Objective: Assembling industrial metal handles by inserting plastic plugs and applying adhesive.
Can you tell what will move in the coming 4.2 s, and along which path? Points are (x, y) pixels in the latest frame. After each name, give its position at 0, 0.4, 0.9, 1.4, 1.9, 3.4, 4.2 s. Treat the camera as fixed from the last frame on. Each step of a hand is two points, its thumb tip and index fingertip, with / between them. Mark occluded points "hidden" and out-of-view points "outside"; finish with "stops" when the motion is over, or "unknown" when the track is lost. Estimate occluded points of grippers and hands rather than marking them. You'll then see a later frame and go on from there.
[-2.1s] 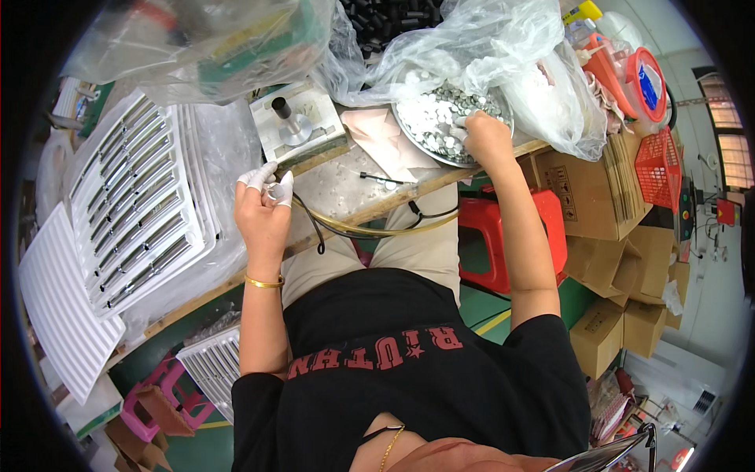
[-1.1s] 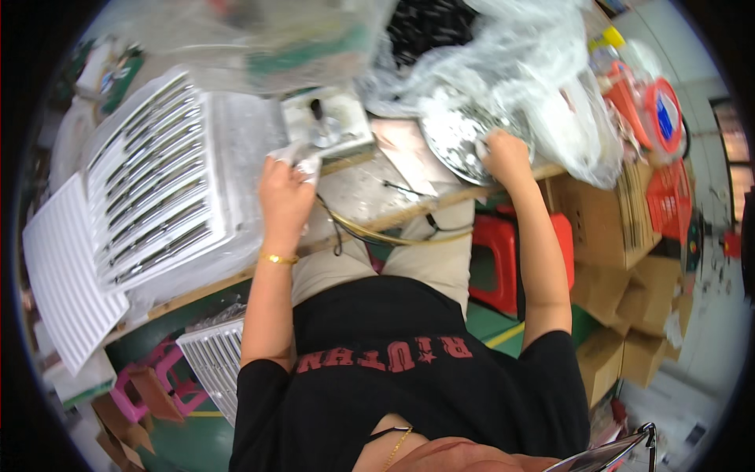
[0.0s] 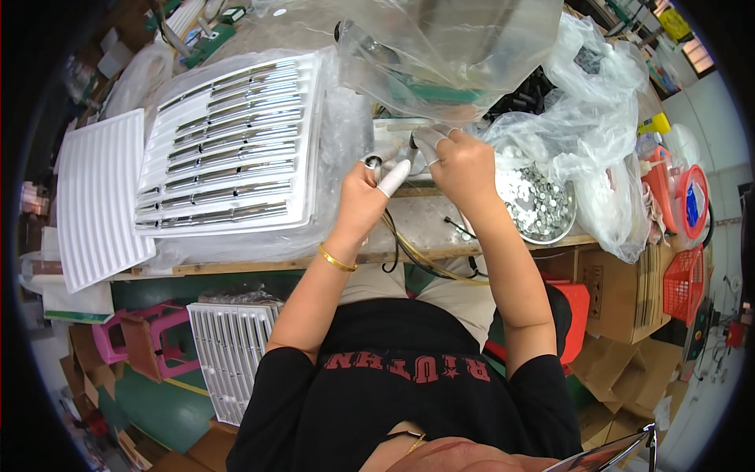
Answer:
chrome metal tube: (373, 165) (378, 184) (478, 147) (469, 130) (425, 148) (412, 146) (396, 170)
left hand: (402, 167)/(396, 162) (382, 153)/(398, 161) (415, 174)/(392, 143) (421, 181)/(405, 157) (421, 186)/(407, 162) (424, 156)/(404, 136) (415, 173)/(391, 171)
right hand: (427, 150)/(425, 136) (421, 183)/(425, 163) (463, 173)/(470, 155) (447, 140)/(449, 125) (422, 165)/(432, 141) (482, 115)/(481, 110) (455, 158)/(456, 142)

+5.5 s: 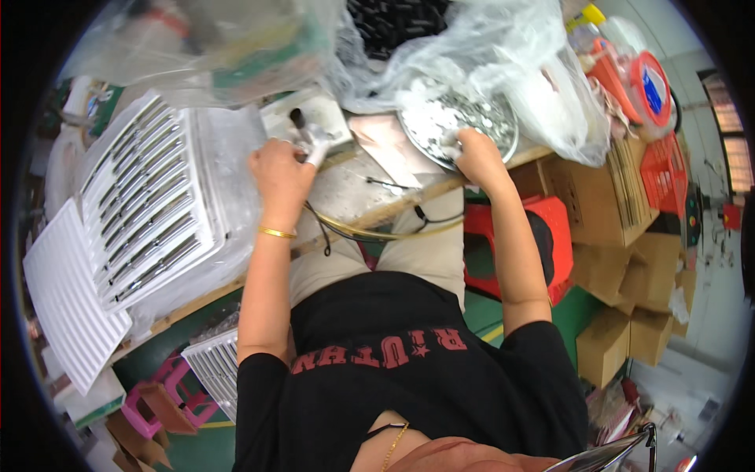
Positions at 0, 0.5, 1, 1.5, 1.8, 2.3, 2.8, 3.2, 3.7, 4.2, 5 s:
chrome metal tube: (301, 155) (305, 164) (283, 184) hidden hidden hidden hidden hidden hidden hidden hidden
chrome metal tube: hidden hidden hidden hidden hidden hidden (110, 132) (339, 171) (372, 129) (374, 94) (313, 112)
chrome metal tube: hidden hidden hidden hidden hidden hidden (103, 150) (309, 194) (289, 163) (299, 133) hidden
left hand: (325, 148)/(299, 158) (316, 152)/(293, 123) (275, 173)/(257, 144) (95, 188)/(97, 177) (102, 181)/(104, 172) (113, 155)/(116, 147) (113, 162)/(106, 152) (327, 216)/(320, 190) (333, 156)/(313, 130) (321, 122)/(306, 106) (336, 158)/(311, 158)
right hand: (450, 149)/(449, 142) (319, 114)/(315, 103) (331, 106)/(329, 93) (402, 135)/(398, 125) (441, 157)/(438, 149) (430, 153)/(425, 143) (413, 160)/(408, 146) (317, 189)/(306, 158) (351, 150)/(356, 127) (358, 109)/(366, 87) (341, 126)/(344, 121)

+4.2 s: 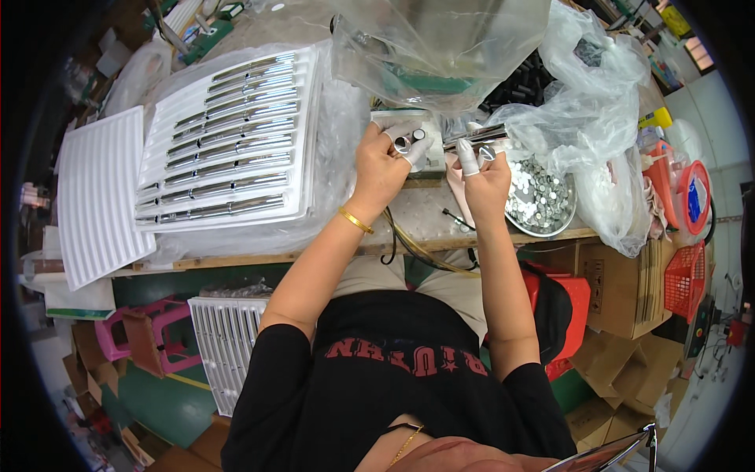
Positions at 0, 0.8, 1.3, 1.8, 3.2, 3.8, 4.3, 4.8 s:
chrome metal tube: (475, 137) (420, 132) (413, 132) (412, 150) (394, 169) stops
left hand: (425, 144)/(416, 125) (418, 179)/(396, 171) (420, 151)/(396, 149) (419, 175)/(392, 163) (397, 171)/(389, 159) (391, 170)/(393, 159) (393, 170)/(394, 161) (396, 170)/(396, 164)
right hand: (460, 145)/(470, 128) (440, 154)/(444, 151) (471, 142)/(474, 129) (483, 108)/(482, 107) (430, 155)/(422, 141) (534, 193)/(533, 190) (528, 203)/(525, 200) (516, 201)/(524, 200)

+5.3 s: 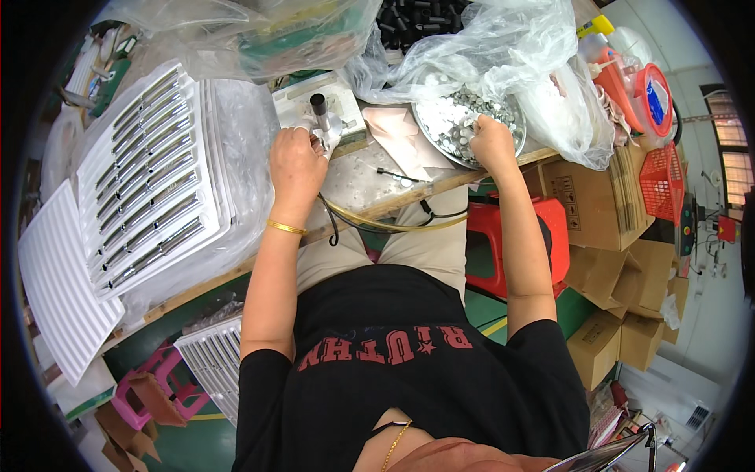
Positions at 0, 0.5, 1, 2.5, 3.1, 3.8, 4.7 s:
chrome metal tube: (318, 139) (319, 140) (312, 144) (315, 156) (334, 147) (300, 156) (284, 136)
chrome metal tube: hidden hidden hidden (376, 121) (370, 72) (330, 90) (322, 106)
right hand: (477, 134)/(478, 132) (464, 136)/(471, 133) (352, 100)/(362, 98) (358, 152)/(351, 125) (348, 80)/(355, 83) (312, 116)/(332, 95) (327, 123)/(337, 98)

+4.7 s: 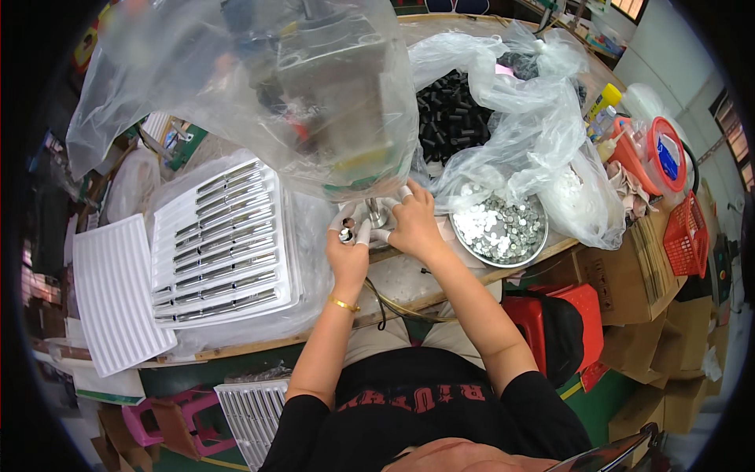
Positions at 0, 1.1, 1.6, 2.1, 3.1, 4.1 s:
white grooved tray of chrome tubes: (219, 245) (219, 245) (219, 245) (219, 245) (240, 244) (223, 245)
chrome metal tube: (347, 235) (190, 222) hidden hidden hidden hidden
chrome metal tube: (377, 212) (193, 208) hidden hidden hidden hidden
left hand: (367, 223)/(352, 206) (195, 228)/(193, 215) (189, 200)/(196, 189) (174, 201)/(170, 199) (167, 215)/(166, 223) (144, 195)/(144, 195)
right hand: (381, 227)/(390, 206) (440, 236)/(439, 214) (439, 256)/(440, 239) (423, 260)/(420, 241) (313, 290)/(316, 257) (283, 272)/(284, 242)

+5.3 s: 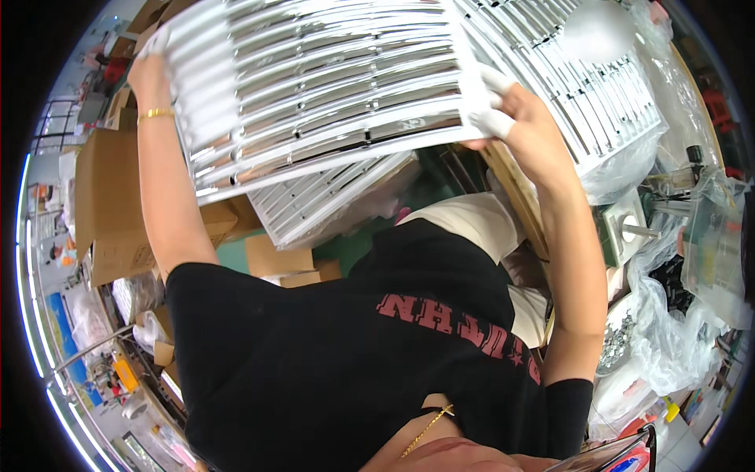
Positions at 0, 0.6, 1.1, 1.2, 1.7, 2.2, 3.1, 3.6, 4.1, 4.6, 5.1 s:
white grooved tray of chrome tubes: (324, 88) (300, 145) (310, 146) (312, 151) (311, 153) (310, 144) stops
bunch of chrome tubes: hidden hidden hidden hidden hidden hidden hidden (577, 119) (570, 136) (576, 125) (569, 137)
left hand: (166, 31)/(166, 33) (203, 147)/(208, 150) (221, 150)/(224, 155) (222, 154)/(226, 157) (235, 186)/(256, 184) (239, 175)/(241, 183) (561, 128)/(599, 130) (577, 140)/(601, 126) (570, 136)/(585, 125) (557, 113)/(589, 123) (561, 123)/(579, 124)
right hand: (475, 112)/(464, 71) (391, 136)/(375, 115) (401, 140)/(392, 126) (406, 141)/(397, 129) (427, 143)/(426, 136) (457, 177)/(454, 167) (535, 283)/(539, 266) (535, 262)/(536, 247) (536, 270)/(537, 255) (568, 286)/(575, 274) (671, 272)/(679, 277)

